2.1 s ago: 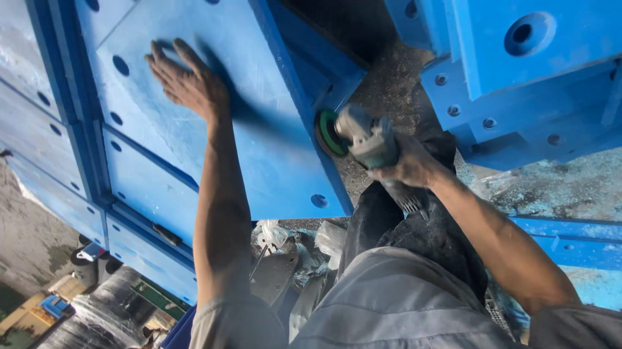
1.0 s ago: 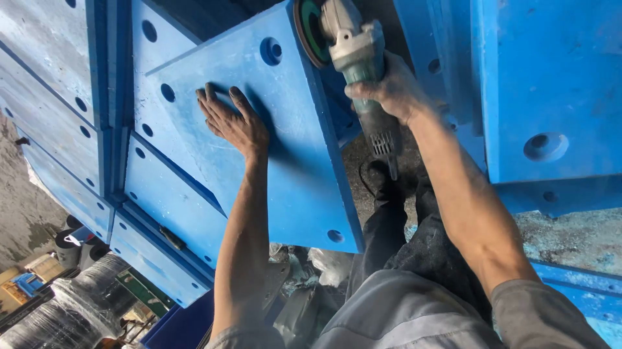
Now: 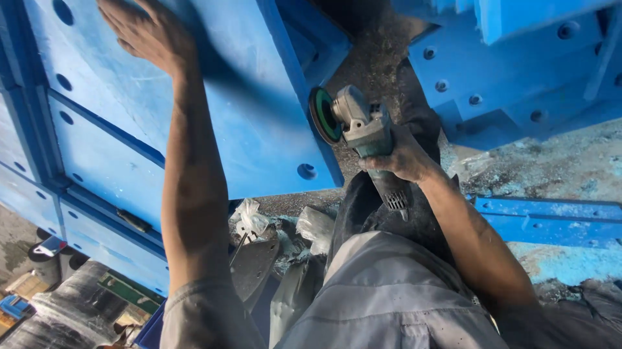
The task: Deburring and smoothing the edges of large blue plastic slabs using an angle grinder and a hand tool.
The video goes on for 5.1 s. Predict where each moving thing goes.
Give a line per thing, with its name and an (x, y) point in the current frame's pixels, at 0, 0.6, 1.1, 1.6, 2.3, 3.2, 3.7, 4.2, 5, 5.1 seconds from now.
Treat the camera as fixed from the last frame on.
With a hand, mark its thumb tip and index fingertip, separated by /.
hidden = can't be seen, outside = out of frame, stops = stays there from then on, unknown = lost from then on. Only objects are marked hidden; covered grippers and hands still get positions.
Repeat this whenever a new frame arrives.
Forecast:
angle grinder: (367, 138) (421, 164) (461, 145) (472, 131) (430, 119) (403, 112) (342, 68) (341, 66) outside outside
blue plastic slab with corner holes: (204, 82) (241, 90) (274, 85) (246, 92) (186, 122) (169, 66) (153, 32) stops
left hand: (141, 8)/outside (212, 119)/(191, 113) (263, 128)/(257, 133) (296, 135)/(292, 128) (161, 176)/(168, 193) (131, 109)/(117, 128) (135, 67)/(107, 79) outside outside outside
right hand: (365, 167)/(359, 133) (410, 189)/(403, 162) (450, 172)/(446, 140) (465, 161)/(465, 125) (422, 157)/(416, 123) (400, 138)/(393, 115) (350, 105)/(344, 83) (344, 89)/(342, 67) outside outside

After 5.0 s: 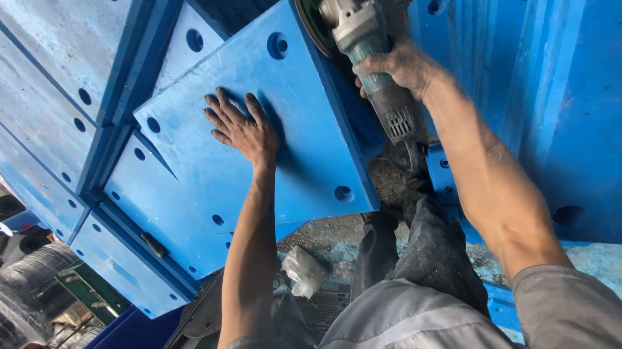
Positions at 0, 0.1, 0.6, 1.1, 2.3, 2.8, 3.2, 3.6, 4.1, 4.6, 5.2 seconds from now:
angle grinder: (365, 48) (375, 74) (426, 225) (453, 242) (464, 252) (439, 249) (417, 201) (399, 166) (355, 59) (361, 49) (425, 216)
blue plastic slab with corner holes: (262, 131) (262, 131) (262, 131) hidden (284, 156) stops
left hand: (250, 96)/(218, 87) (251, 97)/(219, 88) (232, 92)/(202, 81) unknown
right hand: (362, 80)/(361, 67) (371, 103)/(368, 87) (431, 255)/(420, 230) (447, 273)/(437, 244) (463, 284)/(453, 250) (442, 275)/(433, 244) (419, 230)/(408, 202) (399, 194)/(392, 169) (356, 77)/(351, 57) (358, 78)/(355, 61) (428, 244)/(420, 213)

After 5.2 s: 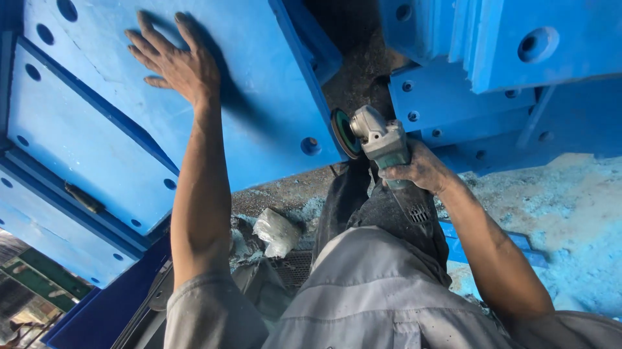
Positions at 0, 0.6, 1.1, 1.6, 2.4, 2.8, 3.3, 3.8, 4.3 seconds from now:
angle grinder: (383, 150) (422, 213) (420, 217) (408, 210) (324, 241) (193, 317) (143, 230) (158, 224) (163, 219)
blue plastic slab with corner holes: (204, 78) (219, 61) (220, 110) (200, 133) (216, 210) (216, 210) (216, 210) (283, 166) (346, 134)
left hand: (185, 24)/(142, 16) (318, 106)/(289, 72) (247, 218)/(238, 192) (226, 192)/(198, 166) (373, 246)/(363, 228) (281, 298)/(252, 249) (215, 208)/(192, 209) (226, 203)/(199, 213) (266, 193)/(271, 190)
right hand: (385, 177)/(379, 150) (433, 217)/(427, 190) (433, 218)/(427, 187) (425, 222)/(421, 191) (362, 196)/(354, 166) (246, 251)/(242, 222) (412, 172)/(417, 160) (419, 122)/(444, 111) (452, 147)/(486, 125)

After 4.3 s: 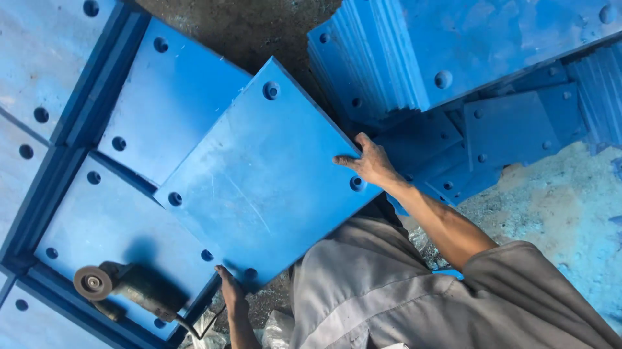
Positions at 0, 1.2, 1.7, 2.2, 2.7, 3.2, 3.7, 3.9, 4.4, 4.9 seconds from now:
angle grinder: (128, 289) (128, 289) (128, 289) (128, 289) (128, 289) (137, 282) (133, 272) (161, 267) stops
blue plastic slab with corner holes: (262, 174) outside (388, 40) stops
blue plastic slab with corner holes: (173, 102) (173, 102) (190, 155) (225, 137) (242, 125) stops
hand deburring tool: (109, 310) (109, 310) (109, 310) (109, 310) (109, 310) (109, 310) (109, 310) (109, 310) (119, 303) (165, 329)
left hand: (220, 267)/(228, 269) (414, 106)/(376, 91) (240, 210)/(214, 212) (236, 205)/(211, 215) (232, 197)/(205, 200) (188, 289)/(162, 314) (189, 260)/(161, 280) (183, 233)/(170, 233) (137, 308)/(127, 318) (181, 341)/(191, 338)
right hand: (335, 163)/(355, 148) (549, 5)/(547, 3) (287, 111)/(285, 89) (311, 116)/(317, 107) (339, 142)/(346, 138) (365, 140)/(366, 135) (353, 162)/(351, 154) (358, 165)/(355, 156) (367, 156)/(367, 149) (322, 174)/(312, 168)

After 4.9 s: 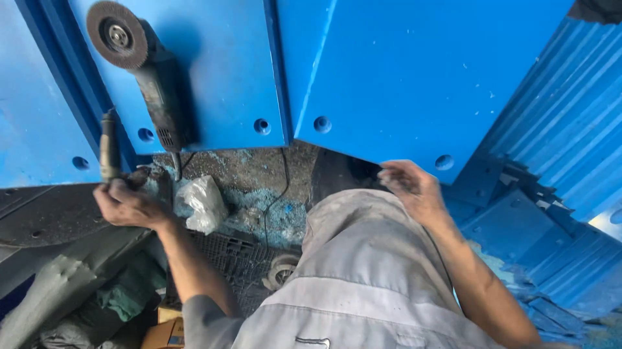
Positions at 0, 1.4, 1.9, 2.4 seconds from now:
hand deburring tool: (110, 150) hidden outside outside
left hand: (117, 175)/(127, 179) outside outside outside

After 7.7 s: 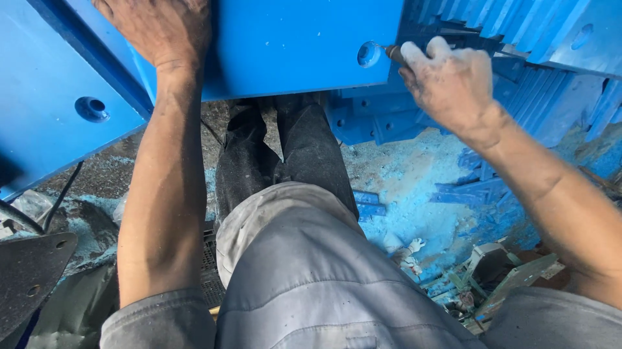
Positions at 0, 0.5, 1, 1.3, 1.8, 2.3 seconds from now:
blue plastic slab with corner holes: (287, 44) (287, 44) (287, 44) (318, 36) (300, 69) (300, 69)
hand deburring tool: (397, 54) (365, 48) (404, 67) (304, 86) (216, 77) (260, 81)
right hand: (397, 75)/(407, 63) (363, 62)/(367, 57) (401, 81)/(405, 75) (306, 98)/(300, 67) (234, 81)/(217, 73) (268, 97)/(275, 83)

